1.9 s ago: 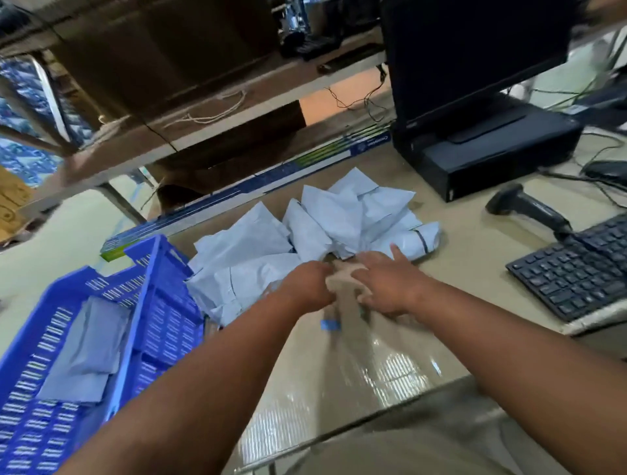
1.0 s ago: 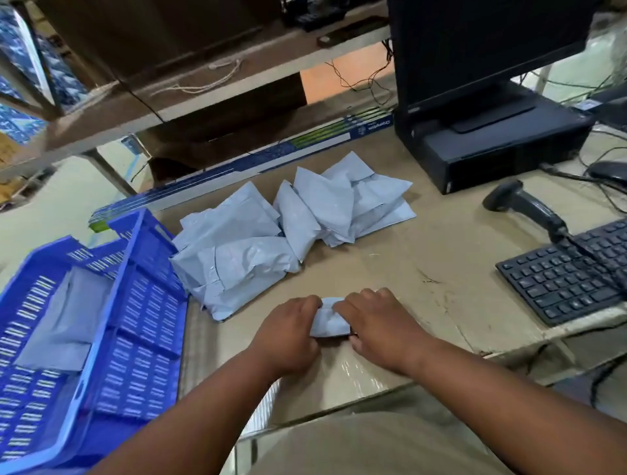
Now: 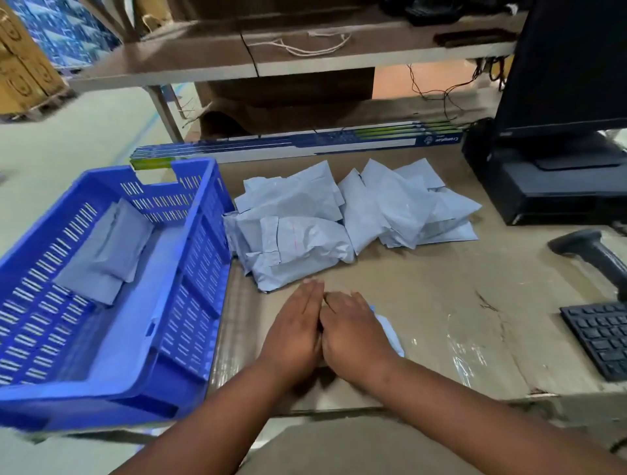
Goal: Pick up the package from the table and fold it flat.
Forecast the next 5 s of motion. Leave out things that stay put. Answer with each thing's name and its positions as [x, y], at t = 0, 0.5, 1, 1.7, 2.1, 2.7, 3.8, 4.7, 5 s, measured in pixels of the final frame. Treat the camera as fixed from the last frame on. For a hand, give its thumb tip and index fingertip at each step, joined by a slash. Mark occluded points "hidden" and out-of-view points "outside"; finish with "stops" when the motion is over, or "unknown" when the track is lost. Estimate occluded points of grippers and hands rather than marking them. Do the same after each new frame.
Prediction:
left hand: [323, 321]/[317, 287] [315, 325]/[310, 299] [350, 325]/[345, 297] [356, 336]/[357, 303] [369, 394]/[359, 335] [333, 381]/[316, 323] [337, 362]/[323, 316] [348, 346]/[340, 309] [319, 349]/[311, 309]
right hand: [323, 332]/[322, 319] [326, 328]/[321, 309] [360, 326]/[354, 305] [365, 332]/[364, 300] [368, 388]/[371, 333] [338, 376]/[333, 326] [343, 363]/[350, 315] [344, 353]/[334, 312] [370, 349]/[378, 304]

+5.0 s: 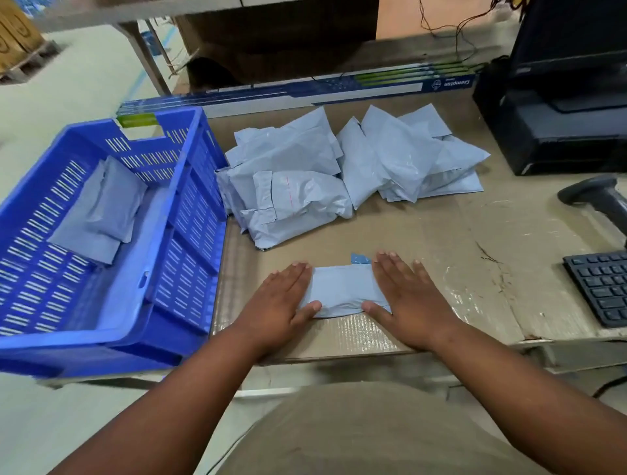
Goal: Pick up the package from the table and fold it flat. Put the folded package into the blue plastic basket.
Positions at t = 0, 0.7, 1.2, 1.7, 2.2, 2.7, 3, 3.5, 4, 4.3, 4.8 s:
small grey poly mailer package: [343, 290] [295, 244] [133, 161] [121, 197] [124, 203] stops
crumpled grey poly mailer package: [297, 205] [297, 205] [297, 205] [297, 205] [297, 205] [297, 205] [297, 205] [306, 200] [342, 222] [376, 299] [366, 301]
left hand: [317, 301]/[308, 264] [279, 246]/[268, 237] [101, 178]/[84, 177] [90, 211]/[80, 190] [100, 208]/[91, 202] [135, 177]/[122, 173] [258, 176]/[248, 167] [296, 208]/[298, 194] [317, 207]/[313, 199] [343, 266]/[322, 281] [384, 293]/[387, 270]
right hand: [367, 301]/[377, 258] [318, 252]/[305, 219] [133, 206]/[116, 155] [117, 228]/[150, 220] [125, 218]/[148, 217] [140, 205]/[146, 189] [268, 204]/[270, 180] [335, 215]/[327, 180] [371, 215]/[369, 194] [401, 274]/[402, 274] [403, 284]/[398, 262]

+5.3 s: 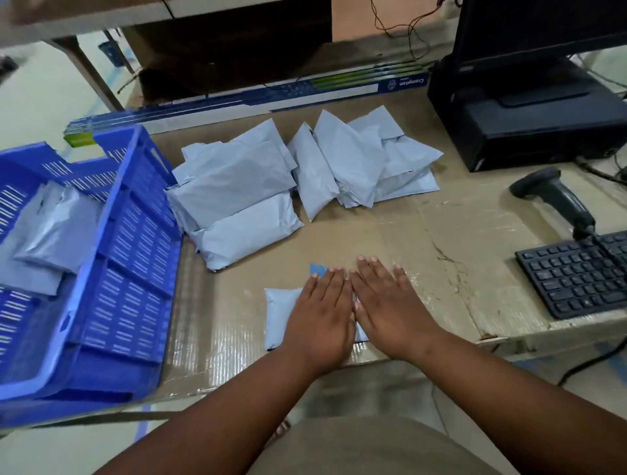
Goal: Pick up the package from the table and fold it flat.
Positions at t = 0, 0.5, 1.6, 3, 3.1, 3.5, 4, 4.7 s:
left hand: [348, 312]/[345, 281] [315, 312]/[311, 283] [286, 360]/[272, 314] [324, 314]/[319, 276] [321, 312]/[318, 279] [312, 320]/[301, 290] [285, 320]/[274, 284] [297, 336]/[283, 291]
right hand: [358, 302]/[355, 272] [325, 307]/[320, 280] [292, 359]/[286, 311] [331, 307]/[314, 273] [329, 305]/[314, 275] [327, 316]/[325, 282] [360, 289]/[360, 253] [335, 320]/[336, 276]

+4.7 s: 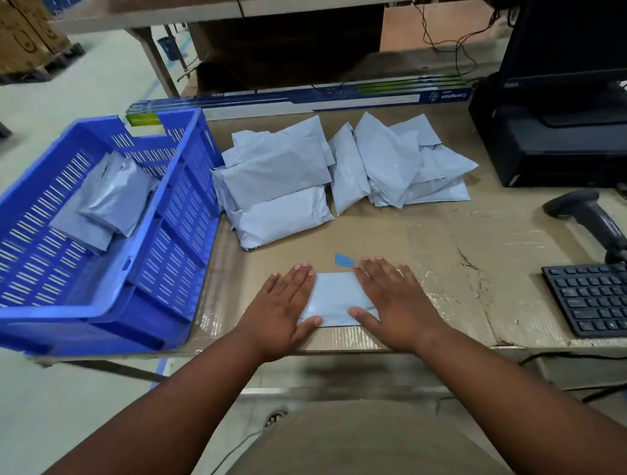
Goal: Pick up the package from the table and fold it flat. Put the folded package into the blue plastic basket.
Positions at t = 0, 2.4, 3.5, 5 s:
crumpled grey poly mailer package: [338, 298] [121, 196] stops
smooth grey poly mailer package: [282, 216] [282, 216] [273, 220] [337, 301]
left hand: [317, 316]/[309, 274] [94, 192]/[99, 192] [273, 192]/[264, 183] [360, 299]/[362, 271]
right hand: [355, 306]/[360, 266] [126, 208]/[133, 198] [286, 209]/[291, 192] [372, 286]/[369, 266]

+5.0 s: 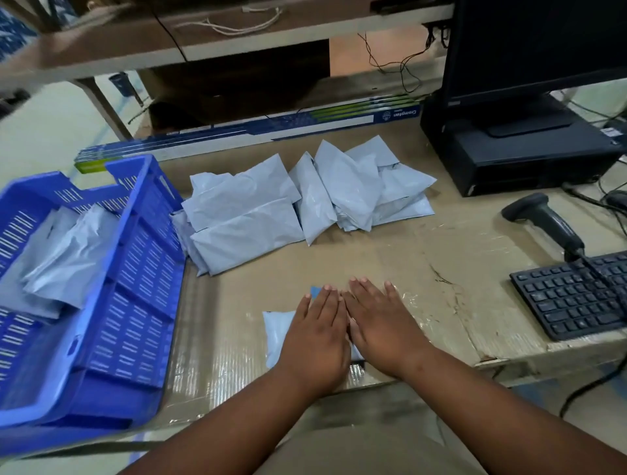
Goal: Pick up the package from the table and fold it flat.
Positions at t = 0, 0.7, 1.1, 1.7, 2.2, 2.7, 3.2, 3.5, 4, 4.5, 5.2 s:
left hand: [341, 334]/[339, 303] [344, 332]/[339, 299] [313, 336]/[307, 305] [310, 338]/[305, 305] [292, 385]/[280, 332] [293, 384]/[281, 332] [340, 370]/[329, 319] [339, 368]/[329, 319] [323, 354]/[319, 310] [295, 357]/[283, 310] [313, 346]/[310, 312]
right hand: [351, 318]/[346, 296] [350, 317]/[346, 288] [319, 331]/[314, 301] [314, 332]/[314, 301] [292, 382]/[288, 332] [292, 381]/[289, 331] [340, 368]/[344, 317] [340, 366]/[343, 316] [308, 345]/[311, 300] [338, 339]/[345, 300] [316, 341]/[317, 306]

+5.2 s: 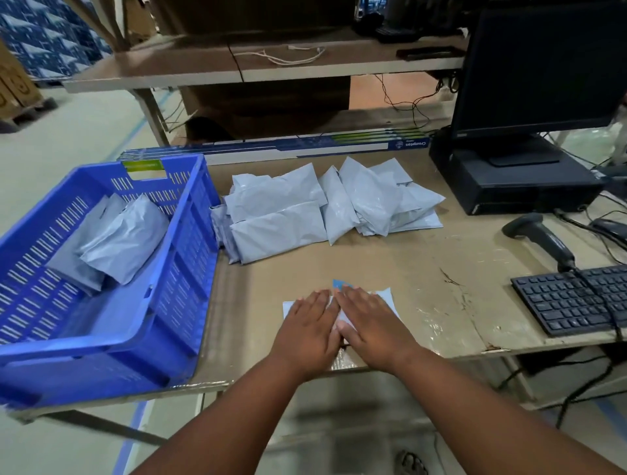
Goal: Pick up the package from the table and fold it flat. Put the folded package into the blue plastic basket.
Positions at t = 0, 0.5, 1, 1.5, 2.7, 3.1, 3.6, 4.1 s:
smooth grey poly mailer package: [341, 315] [345, 318] [332, 317] [231, 252] [137, 235] stops
long grey poly mailer package: [278, 231] [278, 231] [278, 231] [278, 231] [278, 231] [278, 231] [277, 236] [285, 269]
left hand: [337, 326]/[334, 298] [323, 319]/[305, 288] [338, 303]/[317, 293] [236, 225]/[218, 224] [123, 233]/[116, 226] [136, 189]/[127, 191] [272, 210]/[265, 205] [278, 248]/[278, 244]
right hand: [341, 321]/[340, 293] [369, 320]/[373, 288] [366, 301]/[357, 291] [266, 245]/[247, 218] [145, 227]/[139, 205] [184, 197]/[180, 177] [300, 214]/[295, 200] [304, 246]/[299, 223]

